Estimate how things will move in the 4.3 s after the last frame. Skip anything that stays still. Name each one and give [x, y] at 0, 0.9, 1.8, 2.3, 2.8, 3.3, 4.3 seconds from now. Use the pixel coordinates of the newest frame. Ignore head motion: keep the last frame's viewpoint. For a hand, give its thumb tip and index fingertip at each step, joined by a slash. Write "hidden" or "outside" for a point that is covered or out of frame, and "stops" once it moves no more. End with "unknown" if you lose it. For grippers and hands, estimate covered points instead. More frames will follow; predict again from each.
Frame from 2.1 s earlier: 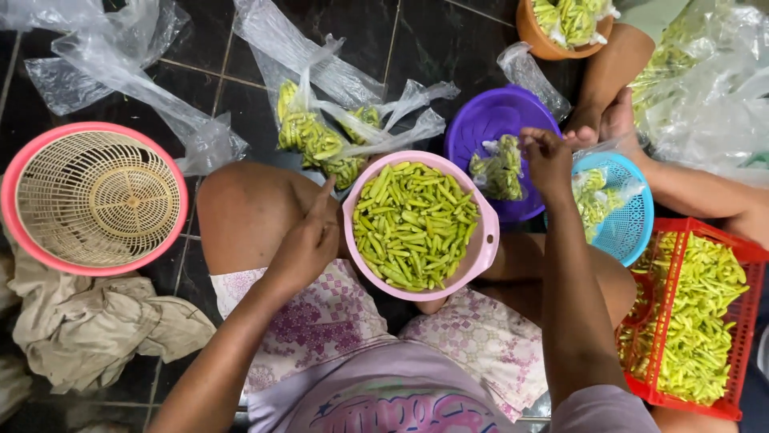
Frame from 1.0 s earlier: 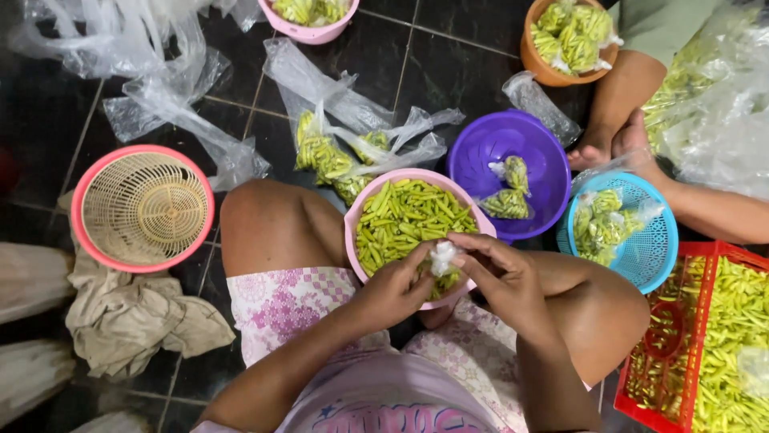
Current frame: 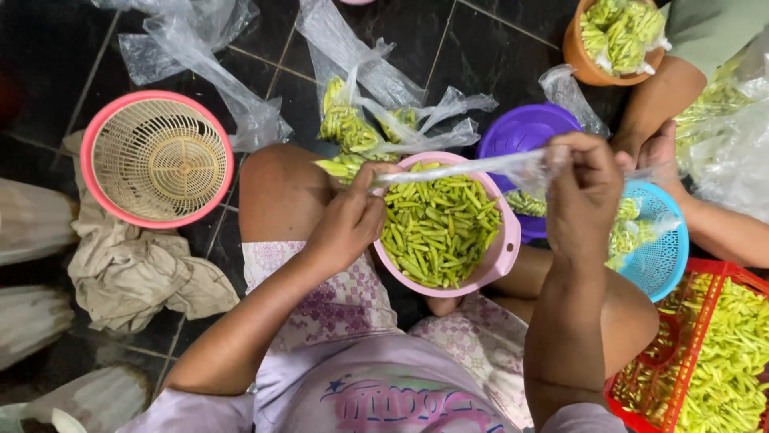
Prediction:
small plastic bag of green chilies: [540, 169] [538, 171] [498, 252] [461, 241] [454, 243] [440, 295] [524, 289]
left hand: [378, 198]/[397, 176] [382, 222]/[391, 174] [442, 257]/[443, 203] [463, 270]/[471, 283] [448, 296]/[455, 309] [457, 303]/[445, 328] [444, 309]/[444, 315]
right hand: [555, 146]/[556, 144] [545, 169]/[542, 161] [534, 237]/[527, 226] [518, 233]/[514, 223] [486, 272]/[493, 204] [458, 293]/[436, 272] [584, 292]/[579, 287]

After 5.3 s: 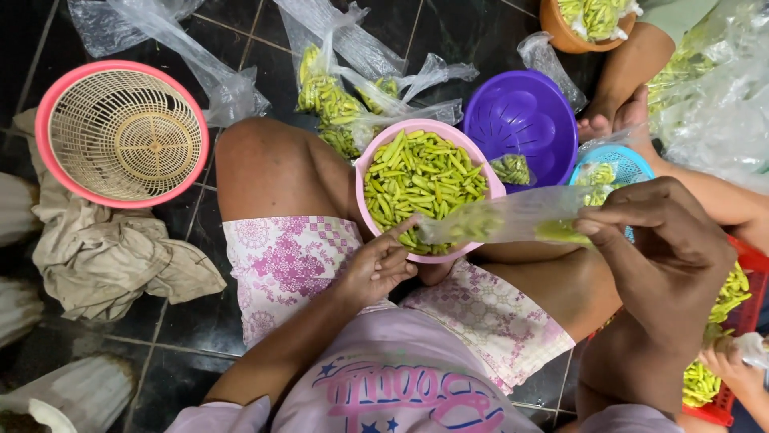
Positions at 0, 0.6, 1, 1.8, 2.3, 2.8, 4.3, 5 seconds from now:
small plastic bag of green chilies: [505, 220] [547, 170] [571, 177] [731, 120] [639, 71] [588, 80] stops
small plastic bag of green chilies: [511, 170] [511, 170] [511, 170] [511, 170] [511, 170] [504, 166] [419, 214] [420, 215]
left hand: [394, 234]/[418, 217] [394, 245]/[403, 207] [395, 246]/[403, 209] [390, 240]/[412, 231] [400, 235]/[420, 244] [392, 251]/[412, 258] [401, 223]/[417, 194] [417, 231]/[429, 206]
right hand: [582, 228]/[594, 213] [631, 164]/[659, 165] [677, 163]/[705, 158] [755, 190]/outside [656, 132]/[692, 127] [512, 178]/[517, 142] [421, 216]/[422, 193] [433, 211]/[428, 208]

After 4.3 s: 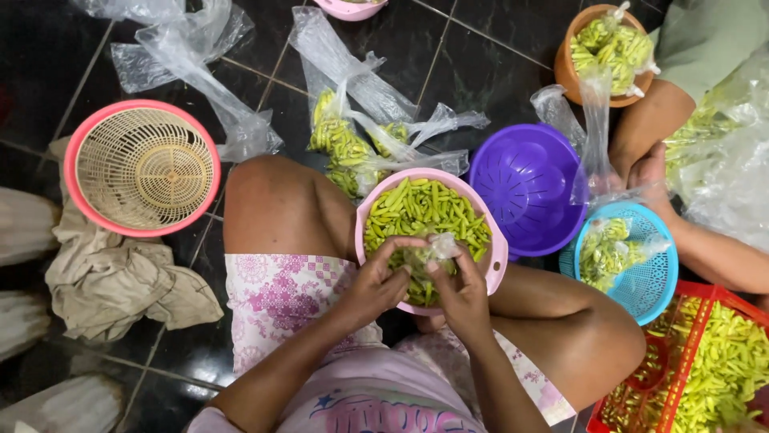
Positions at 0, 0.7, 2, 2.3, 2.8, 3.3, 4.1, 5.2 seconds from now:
small plastic bag of green chilies: [427, 261] [424, 263] [449, 273] [453, 278] [431, 281] [458, 315] [508, 294] [530, 265]
left hand: [408, 269]/[426, 242] [422, 279]/[436, 255] [444, 314]/[444, 315] [438, 319]/[442, 327] [420, 311]/[417, 339] [409, 289]/[412, 305] [425, 294]/[425, 303] [414, 268]/[430, 264]
right hand: [428, 264]/[431, 241] [439, 264]/[435, 261] [489, 293]/[476, 294] [510, 289]/[497, 294] [567, 255]/[550, 249] [470, 360]/[481, 309] [560, 291]/[545, 283] [571, 275]/[588, 280]

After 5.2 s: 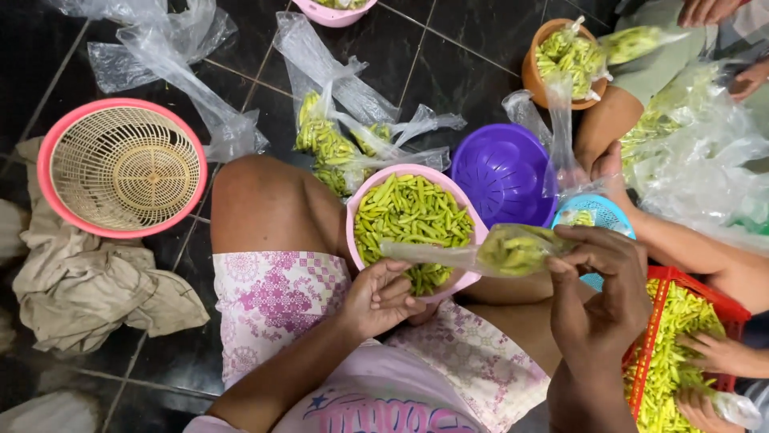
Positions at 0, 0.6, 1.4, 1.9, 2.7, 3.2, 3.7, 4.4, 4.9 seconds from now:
small plastic bag of green chilies: [511, 250] [523, 237] [514, 253] [540, 255] [566, 219] [620, 134] [593, 139] stops
small plastic bag of green chilies: [375, 137] [375, 137] [375, 137] [375, 137] [375, 137] [375, 137] [375, 137] [371, 144] [514, 129]
left hand: [398, 265]/[414, 260] [399, 275]/[436, 259] [407, 278]/[438, 270] [403, 285]/[437, 268] [412, 301]/[451, 304] [410, 297]/[441, 316] [419, 324]/[444, 343] [399, 326]/[389, 322] [402, 319]/[410, 333]
right hand: [549, 256]/[564, 259] [582, 253]/[585, 247] [581, 284]/[586, 250] [649, 293]/[648, 233] [685, 204]/[681, 191] [659, 189]/[669, 201] [529, 144]/[535, 123] [381, 147]/[394, 145] [550, 151]/[525, 120]

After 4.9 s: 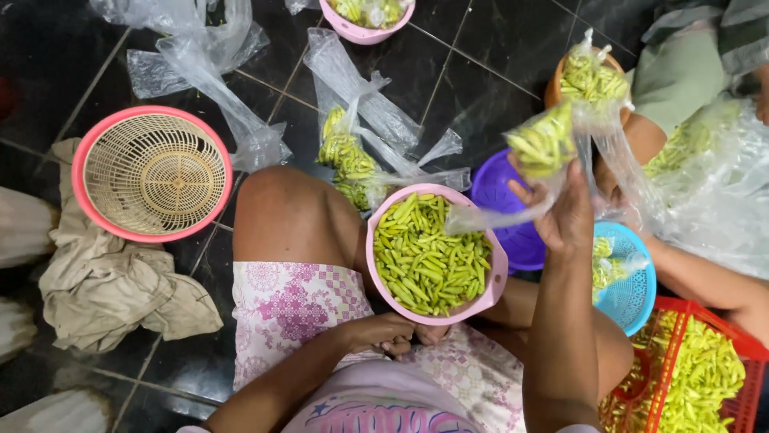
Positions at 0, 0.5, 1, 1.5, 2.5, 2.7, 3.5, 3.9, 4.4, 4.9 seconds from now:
small plastic bag of green chilies: [541, 147] [505, 221] [494, 251] [516, 274] [599, 244] [647, 191] [619, 254] stops
left hand: [417, 332]/[425, 346] [406, 320]/[411, 326] [408, 321]/[411, 323] [414, 316]/[418, 331] [412, 320]/[413, 333] [409, 320]/[407, 332] [398, 355]/[401, 365] [390, 352]/[398, 359] [393, 350]/[395, 367] [392, 345]/[399, 358]
right hand: [576, 170]/[551, 138] [535, 210]/[538, 199] [523, 261]/[533, 260] [570, 276]/[593, 275] [739, 247]/[732, 242] outside/[762, 218] [424, 339]/[411, 324] [378, 315]/[377, 300] [429, 327]/[426, 312] [371, 274]/[369, 256]

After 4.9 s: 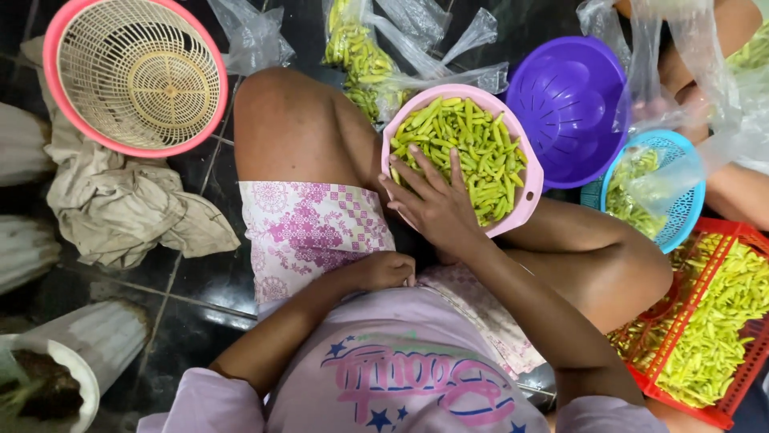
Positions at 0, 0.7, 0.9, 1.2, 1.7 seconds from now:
purple plastic colander: [568, 112] [568, 112] [568, 112] [569, 123] [552, 63]
right hand: [385, 201]/[383, 181] [438, 201]/[443, 166] [523, 167]/[529, 138] [601, 184]/[619, 178] [572, 145]/[586, 134]

